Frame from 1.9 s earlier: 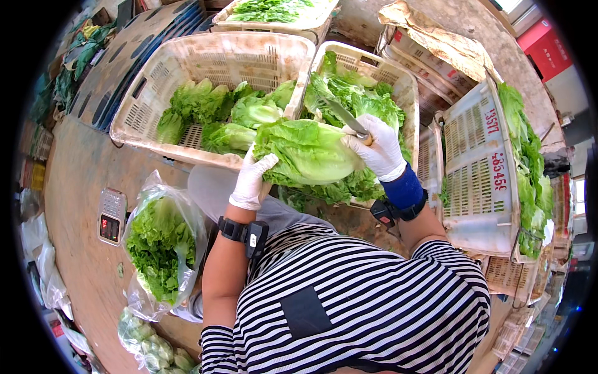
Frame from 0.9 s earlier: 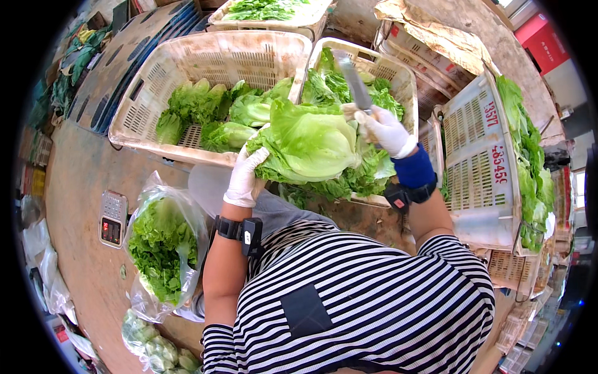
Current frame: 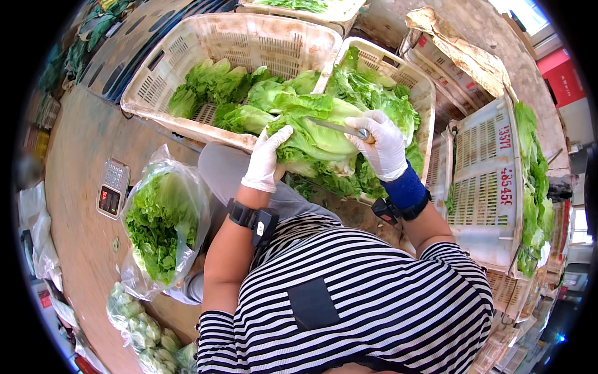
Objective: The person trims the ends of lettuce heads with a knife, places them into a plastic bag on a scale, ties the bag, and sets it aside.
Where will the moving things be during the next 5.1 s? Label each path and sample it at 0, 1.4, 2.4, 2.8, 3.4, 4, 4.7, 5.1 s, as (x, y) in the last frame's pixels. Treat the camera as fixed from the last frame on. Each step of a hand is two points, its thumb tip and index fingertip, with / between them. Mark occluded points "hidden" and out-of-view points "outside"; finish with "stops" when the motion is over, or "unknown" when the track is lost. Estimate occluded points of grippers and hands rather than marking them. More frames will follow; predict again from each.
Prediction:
knife with wooden handle: (344, 129) (409, 62) (348, 140) (365, 109) (385, 116) (351, 165) (374, 100) (288, 86)
large pale green lettuce head: (316, 134) (322, 141) (314, 132) (313, 132) (311, 120) (267, 114) (284, 122) (261, 143)
left hand: (288, 129)/(288, 118) (304, 142)/(299, 123) (294, 127)/(292, 121) (289, 129)/(281, 121) (273, 130)/(266, 103) (263, 142)/(278, 117) (276, 170)/(247, 128) (265, 181)/(222, 135)
right hand: (351, 138)/(353, 123) (370, 98)/(372, 88) (341, 149)/(341, 132) (349, 143)/(352, 136) (370, 127)/(360, 118) (332, 169)/(335, 143) (312, 120)/(314, 80) (292, 128)/(288, 103)

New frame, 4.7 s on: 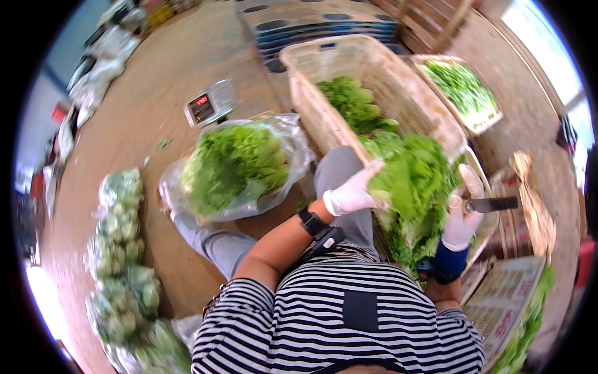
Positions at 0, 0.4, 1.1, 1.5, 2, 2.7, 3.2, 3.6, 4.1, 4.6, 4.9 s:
knife with wooden handle: (488, 205) (442, 160) (416, 181) (397, 132) (437, 164) (441, 171) (495, 196) (394, 134) (386, 107) (359, 90) (369, 95)
large pale green lettuce head: (411, 178) (401, 180) (345, 179) (342, 192) (343, 184) (372, 179) (346, 155) (360, 169) (363, 161) stops
left hand: (382, 206)/(385, 162) (379, 207)/(381, 154) (328, 204)/(346, 177) (328, 191)/(348, 189) (340, 173)/(356, 180) (359, 181)/(370, 176) (337, 156)/(362, 150) (358, 181)/(367, 162) (322, 156)/(351, 171) (309, 160)/(346, 178) (308, 152)/(348, 170)
right hand: (450, 193)/(465, 171) (427, 187)/(431, 169) (397, 185)/(400, 156) (388, 159)/(394, 151) (421, 183)/(422, 169) (416, 191)/(418, 178) (479, 205)/(487, 196) (386, 168)/(384, 150) (395, 123)/(398, 122) (363, 98)/(366, 95) (371, 104)/(375, 100)

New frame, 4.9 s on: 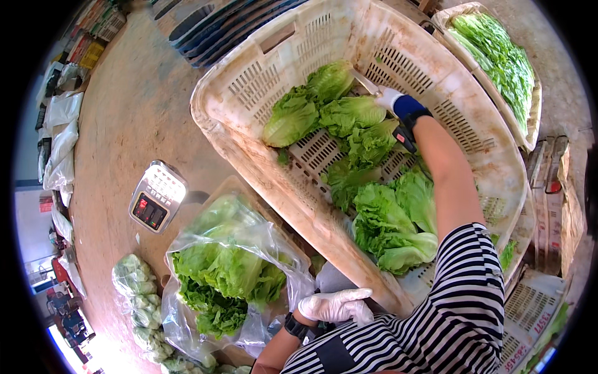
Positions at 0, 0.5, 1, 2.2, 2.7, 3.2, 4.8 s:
knife with wooden handle: (367, 84) (372, 91) (349, 120) (424, 127) (338, 60) (372, 113) (514, 311)
leafy green lettuce head: (331, 80) (331, 80) (331, 80) (331, 80) (328, 90) (342, 99) (467, 327)
small green lettuce head: (353, 113) (350, 119) (328, 147) stops
ruffled green lettuce head: (372, 142) (372, 142) (363, 145) (416, 145) stops
left hand: (307, 295)/(368, 292) (310, 295)/(369, 287) (310, 297)/(370, 286) (312, 293)/(371, 284) (306, 296)/(367, 293) (304, 292)/(367, 285) (447, 339)/(450, 318)
right hand: (374, 99)/(377, 88) (377, 114)/(385, 97) (363, 138)/(368, 131) (422, 130)/(423, 122) (345, 77)/(347, 69) (356, 116)/(370, 112) (503, 318)/(496, 300)

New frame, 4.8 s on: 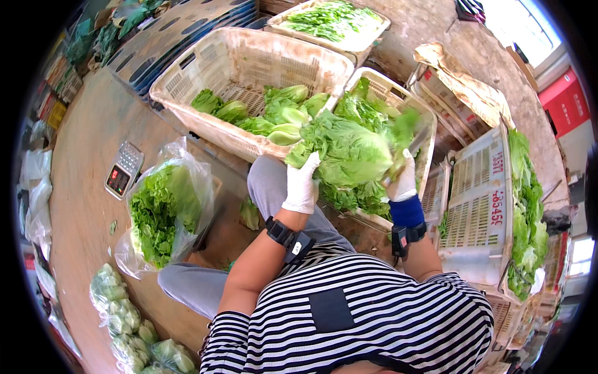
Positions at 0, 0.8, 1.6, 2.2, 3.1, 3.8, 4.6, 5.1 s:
knife with wooden handle: (417, 143) (397, 144) (382, 179) (365, 184) hidden (406, 149) (417, 163) (414, 161)
leafy green lettuce head: (344, 151) (351, 191) (352, 197) (343, 201) (400, 149) (380, 144) (353, 124) (392, 145)
left hand: (316, 155)/(309, 141) (359, 186)/(350, 165) (362, 192)/(353, 174) (356, 193)/(346, 174) (372, 185)/(394, 181) (370, 151)/(373, 151) (342, 148)/(338, 129) (366, 169)/(354, 141)
right hand: (403, 150)/(390, 147) (389, 161)/(386, 159) (383, 188)/(387, 183) (366, 192)/(368, 186) (406, 167)/(389, 158) (395, 159)/(388, 157) (390, 172)/(397, 160) (399, 162)/(386, 150)

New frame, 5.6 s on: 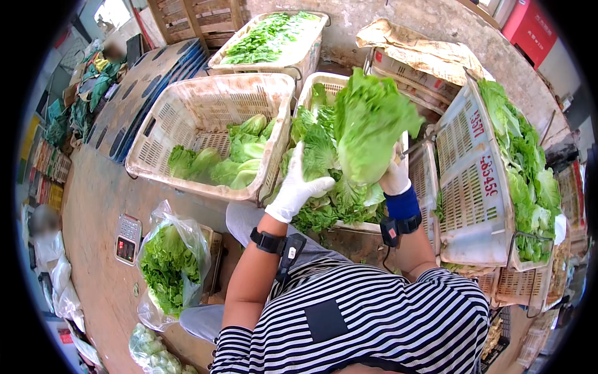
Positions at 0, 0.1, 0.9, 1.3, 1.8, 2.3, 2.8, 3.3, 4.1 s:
knife with wooden handle: (400, 150) (406, 150) (388, 154) (291, 196) (294, 189) (335, 125) (321, 114) (299, 191) (343, 122)
leafy green lettuce head: (372, 126) (341, 140) (297, 169) (309, 196) (304, 207) (304, 211) (302, 212) (300, 219) (287, 206)
left hand: (331, 184)/(299, 146) (344, 195)/(316, 145) (307, 214)/(298, 183) (310, 227)/(304, 190) (292, 233)/(307, 200) (294, 246)/(306, 207) (289, 245)/(300, 209) (289, 236)/(300, 208) (263, 212)/(287, 202)
right hand: (383, 154)/(382, 140) (370, 168)/(371, 156) (344, 177)/(344, 162) (327, 185)/(293, 175) (319, 195)/(308, 178) (345, 144)/(345, 124) (315, 162)/(314, 149) (317, 196)/(308, 188) (344, 140)/(351, 124)

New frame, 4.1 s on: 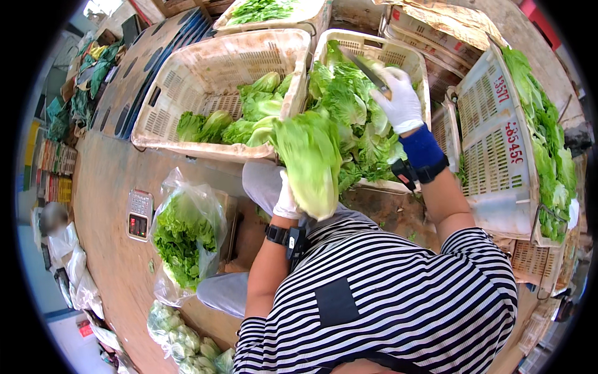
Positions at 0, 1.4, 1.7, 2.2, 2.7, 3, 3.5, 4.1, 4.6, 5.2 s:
knife with wooden handle: (368, 73) (348, 152) (335, 162) (339, 154) (393, 132) (364, 135) (282, 155) (328, 143) (370, 170) (331, 139)
leafy green lettuce head: (309, 162) (331, 191) (332, 189) (335, 192) (326, 164) (290, 178) (180, 258) (197, 229) (192, 235) (192, 235)
left hand: (284, 169)/(308, 158) (340, 184)/(339, 149) (342, 176)/(332, 147) (345, 175)/(345, 155) (343, 178)/(317, 134) (308, 193)/(260, 156) (165, 271)/(168, 256) (215, 217)/(190, 205) (204, 240)/(178, 236) (203, 277)/(188, 275)
right hand: (370, 91)/(377, 75) (368, 149)/(359, 132) (363, 155)/(360, 145) (368, 152)/(366, 143) (390, 149)/(391, 152) (358, 153)/(358, 154) (291, 176)/(292, 177) (337, 168)/(336, 157) (374, 174)/(371, 188) (340, 155)/(335, 144)

